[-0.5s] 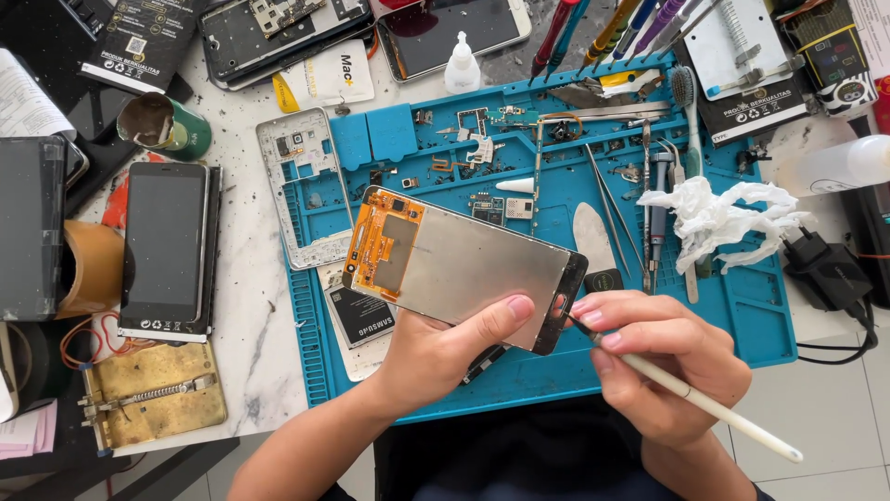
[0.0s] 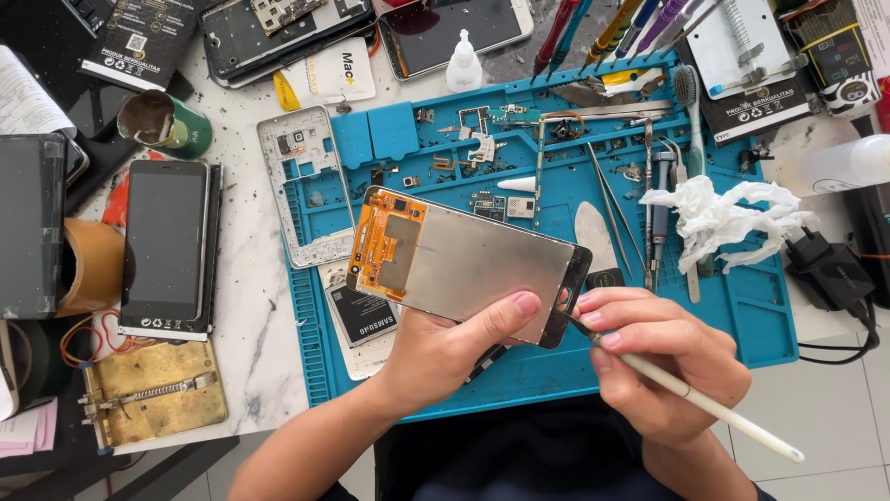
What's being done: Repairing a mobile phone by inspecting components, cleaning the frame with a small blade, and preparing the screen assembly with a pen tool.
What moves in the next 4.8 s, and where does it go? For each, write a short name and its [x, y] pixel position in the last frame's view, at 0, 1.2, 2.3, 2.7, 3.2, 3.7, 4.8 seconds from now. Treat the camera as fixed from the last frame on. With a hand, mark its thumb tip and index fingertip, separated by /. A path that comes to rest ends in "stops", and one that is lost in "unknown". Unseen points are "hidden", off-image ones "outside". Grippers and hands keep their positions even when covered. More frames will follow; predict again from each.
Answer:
silver phone screen assembly with orange flex cable: [469, 267] [468, 265] [463, 264] [457, 260] [457, 260] [456, 258] [439, 252]
white pen-shaped tool: [687, 391] [685, 384] [684, 384] [669, 387] [669, 387] [664, 386] [624, 406]
left hand: [529, 296]/[533, 282] [530, 292]/[531, 269] [526, 290]/[524, 255] [519, 282]/[515, 244] [518, 279]/[515, 242] [516, 276]/[512, 239] [504, 264]/[514, 235]
right hand: [590, 348]/[605, 340] [590, 341]/[604, 333] [589, 345]/[600, 338] [580, 348]/[590, 342] [581, 349]/[589, 341] [575, 346]/[583, 339] [550, 339]/[548, 333]

